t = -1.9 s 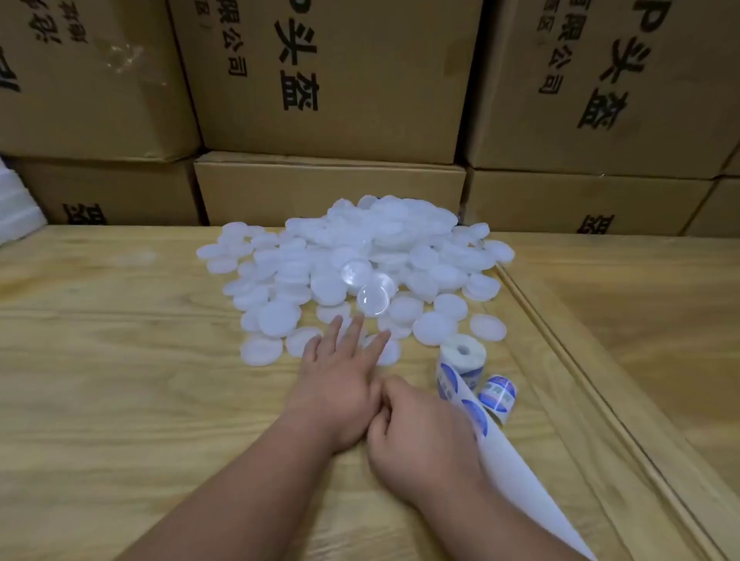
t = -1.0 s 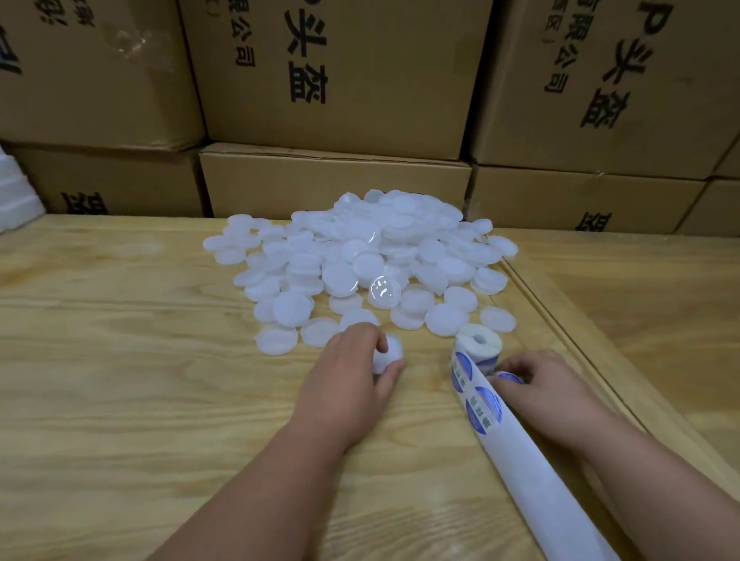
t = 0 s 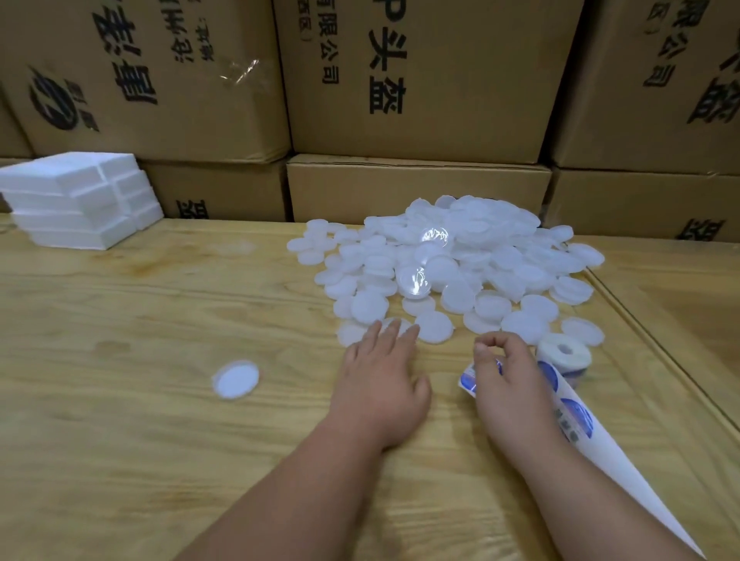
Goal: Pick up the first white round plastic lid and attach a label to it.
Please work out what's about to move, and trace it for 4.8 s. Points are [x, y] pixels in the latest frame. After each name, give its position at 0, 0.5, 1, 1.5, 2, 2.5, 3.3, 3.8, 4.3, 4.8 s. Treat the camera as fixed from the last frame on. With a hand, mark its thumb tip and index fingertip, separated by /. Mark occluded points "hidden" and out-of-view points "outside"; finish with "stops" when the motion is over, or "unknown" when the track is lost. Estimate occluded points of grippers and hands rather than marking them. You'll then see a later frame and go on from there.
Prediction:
white round plastic lid: [393, 329] [408, 357] [412, 346] [400, 345] [411, 352] [406, 351] [377, 339] [388, 342] [394, 346] [387, 354]
round blue and white label: [474, 377] [459, 366] [452, 350] [450, 339] [453, 334] [442, 345] [420, 332] [431, 335] [435, 336] [439, 323]
small white backing paper scrap: hidden hidden hidden hidden hidden hidden [462, 348] [479, 368] [485, 356] [487, 359]
left hand: [423, 372]/[413, 319] [417, 369]/[415, 353] [403, 341]/[406, 351] [425, 339]/[424, 340] [448, 345]/[450, 333] [429, 346]/[440, 339] [392, 332]/[409, 325] [402, 335]/[421, 329] [409, 340]/[428, 334] [378, 331]/[397, 323]
right hand: [479, 346]/[476, 347] [462, 346]/[466, 333] [468, 325]/[463, 343] [468, 326]/[468, 336] [444, 345]/[438, 352] [439, 352]/[442, 362] [478, 360]/[492, 376] [482, 347]/[475, 363] [454, 336]/[447, 319] [445, 342]/[450, 346]

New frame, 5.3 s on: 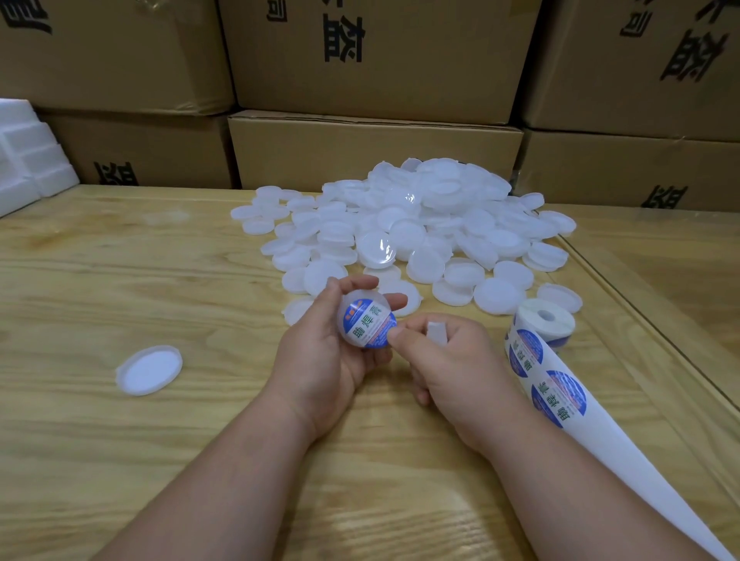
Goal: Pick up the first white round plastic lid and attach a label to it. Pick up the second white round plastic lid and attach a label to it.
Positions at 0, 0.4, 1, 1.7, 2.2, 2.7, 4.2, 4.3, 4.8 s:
white round plastic lid: [149, 370] [149, 370] [149, 370] [149, 370] [149, 370] [153, 379] [131, 342] stops
white round plastic lid: [364, 318] [369, 324] [372, 324] [374, 334] [332, 405] [60, 399] stops
white round plastic lid: [299, 311] [299, 311] [299, 311] [299, 311] [299, 311] [299, 311] [317, 316] [321, 329] [452, 380]
round blue and white label: [369, 323] [373, 322] [378, 325] [375, 333] [332, 403] [60, 398] stops
left hand: [340, 281]/[376, 288] [360, 307]/[382, 295] [376, 293]/[394, 292] [366, 332]/[372, 304] [323, 392]/[327, 354] [169, 382]/[166, 349] [331, 338]/[317, 323] [327, 335]/[317, 341] [432, 337]/[450, 352]
right hand: [390, 330]/[388, 350] [393, 330]/[390, 351] [394, 337]/[411, 358] [455, 295]/[424, 331] unknown

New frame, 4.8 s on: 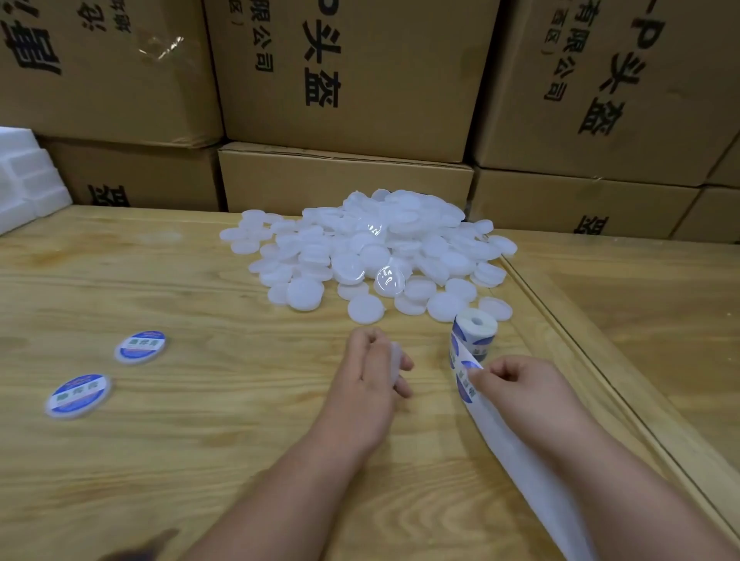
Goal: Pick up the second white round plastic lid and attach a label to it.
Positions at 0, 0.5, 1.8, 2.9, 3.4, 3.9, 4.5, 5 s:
white round plastic lid: [394, 362] [410, 382] [362, 330] [400, 337] [406, 339] [398, 334] [337, 304] [215, 323]
round blue and white label: hidden hidden [400, 346] [412, 339] [407, 340] [399, 334] [337, 303] [215, 322]
left hand: [383, 334]/[397, 346] [452, 395]/[439, 379] [388, 337]/[390, 319] [392, 321]/[414, 313] [404, 336]/[427, 315] [404, 352]/[420, 314] [335, 298]/[338, 290] [226, 312]/[154, 326]
right hand: [471, 367]/[484, 395] [445, 394]/[441, 397] [431, 346]/[421, 340] [434, 345]/[448, 363] [426, 347]/[427, 364] [436, 346]/[413, 351] [445, 345]/[420, 345] [450, 343]/[417, 337]

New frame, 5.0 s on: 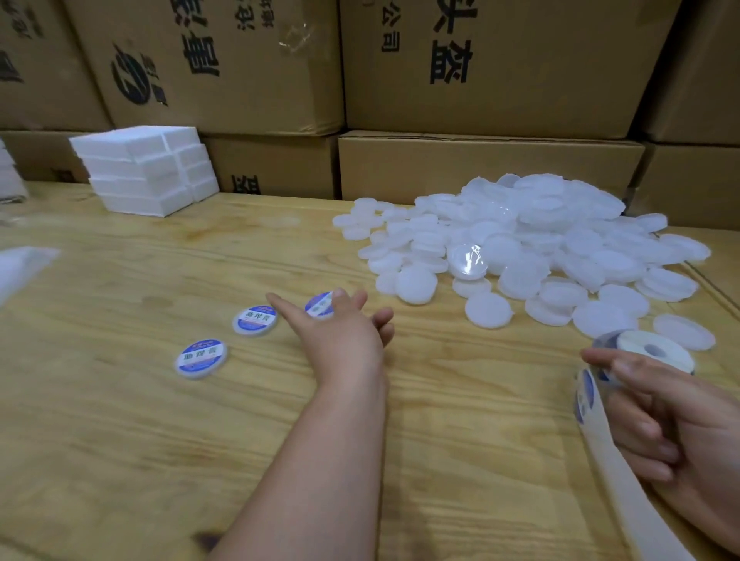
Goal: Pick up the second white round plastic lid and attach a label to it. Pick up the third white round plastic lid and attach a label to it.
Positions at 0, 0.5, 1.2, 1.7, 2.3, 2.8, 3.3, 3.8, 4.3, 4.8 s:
white round plastic lid: [323, 305] [348, 321] stops
white round plastic lid: [488, 309] [488, 309] [488, 309] [499, 326] [546, 372] [547, 372] [547, 373] [497, 331] [519, 347] [521, 351]
label roll with trailing backing strip: [652, 356] [652, 355] [660, 349] [667, 354] [678, 354] [673, 354] stops
round blue and white label: [323, 304] [348, 320] stops
round blue and white label: hidden hidden hidden hidden hidden hidden hidden [546, 343] [571, 371] [604, 341]
left hand: [335, 293]/[267, 300] [415, 306]/[421, 283] [510, 355]/[514, 309] [501, 329]/[481, 304] [590, 380]/[588, 344] [587, 379]/[589, 348] [582, 379]/[592, 349] [510, 336]/[539, 328] [533, 356]/[569, 353] [516, 331]/[539, 325]
right hand: [653, 373]/[572, 354] [626, 366]/[575, 359] [595, 371]/[588, 372] [575, 366]/[594, 407] [595, 382]/[589, 403] [587, 384]/[575, 374] [588, 387]/[578, 374] [602, 385]/[603, 365] [581, 381]/[592, 370] [612, 369]/[622, 377]

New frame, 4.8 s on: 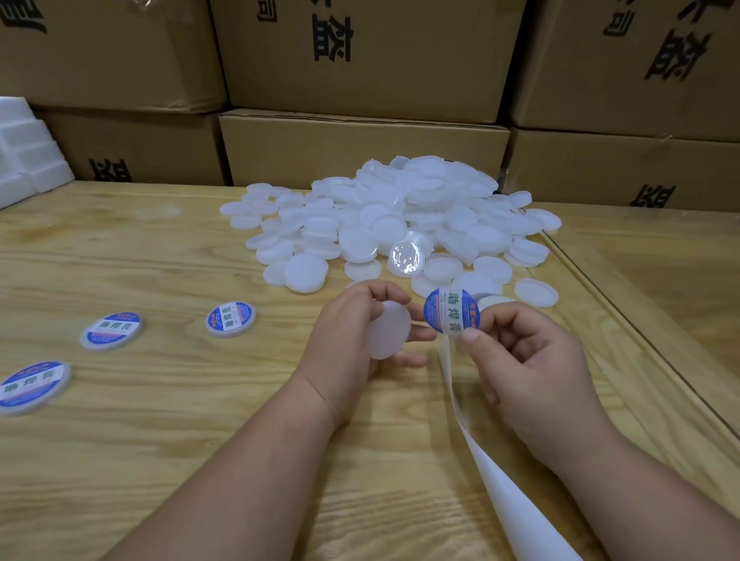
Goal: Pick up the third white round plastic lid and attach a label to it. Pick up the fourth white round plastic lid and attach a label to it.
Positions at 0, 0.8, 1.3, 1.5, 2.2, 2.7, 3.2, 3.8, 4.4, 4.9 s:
white round plastic lid: [387, 330] [413, 334] [413, 334] [403, 323] [360, 288] [248, 300] stops
white round plastic lid: [364, 291] [364, 291] [364, 291] [364, 291] [364, 291] [364, 291] [387, 310] [417, 345] [379, 311] [420, 335]
round blue and white label: [451, 311] [417, 335] [416, 335] [405, 323] [359, 287] [248, 299] stops
left hand: [383, 310]/[407, 302] [406, 332]/[441, 309] [405, 332]/[440, 307] [399, 339]/[425, 295] [367, 279]/[351, 256] [285, 299]/[192, 303] [384, 327]/[394, 284] [440, 359]/[432, 295] [380, 292]/[396, 277] [446, 340]/[461, 310]
right hand: [464, 336]/[472, 341] [441, 344]/[435, 354] [439, 343]/[433, 359] [441, 339]/[428, 332] [451, 337]/[440, 332] [453, 340]/[440, 341] [462, 331]/[455, 353] [442, 330]/[458, 362] [443, 351]/[448, 347] [454, 327]/[452, 353]

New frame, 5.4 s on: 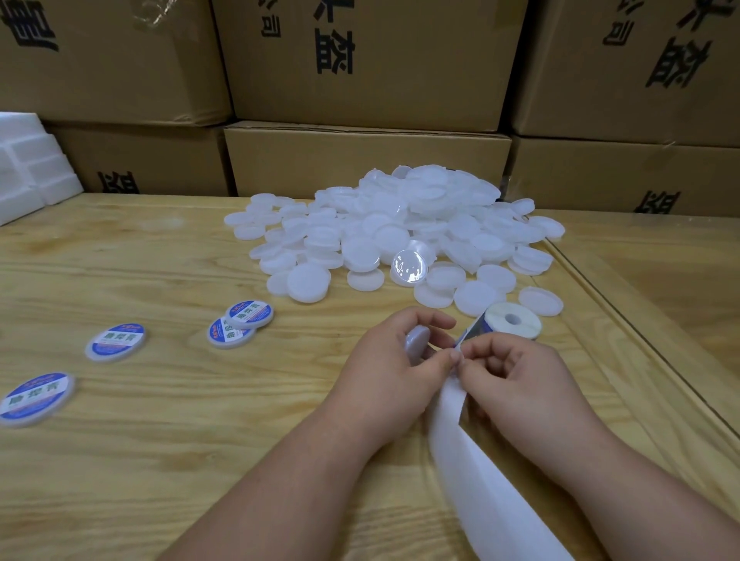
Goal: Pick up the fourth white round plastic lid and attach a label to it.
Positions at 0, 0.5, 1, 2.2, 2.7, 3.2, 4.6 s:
white round plastic lid: [416, 342] [413, 342] [401, 335] [336, 311] [383, 328] [378, 326] [412, 333]
label roll with trailing backing strip: [511, 324] [511, 324] [512, 325] [500, 326] [492, 329] stops
round blue and white label: hidden hidden hidden [384, 308] [435, 337] [430, 336] [418, 336]
left hand: [459, 349]/[459, 325] [458, 341]/[454, 327] [422, 330]/[436, 323] [362, 303]/[370, 287] [404, 331]/[422, 320] [401, 331]/[421, 324] [402, 324]/[423, 305]
right hand: [456, 358]/[448, 359] [458, 359]/[455, 368] [466, 367]/[455, 355] [467, 375]/[472, 388] [468, 338]/[460, 326] [451, 350]/[450, 344] [430, 354]/[422, 361]

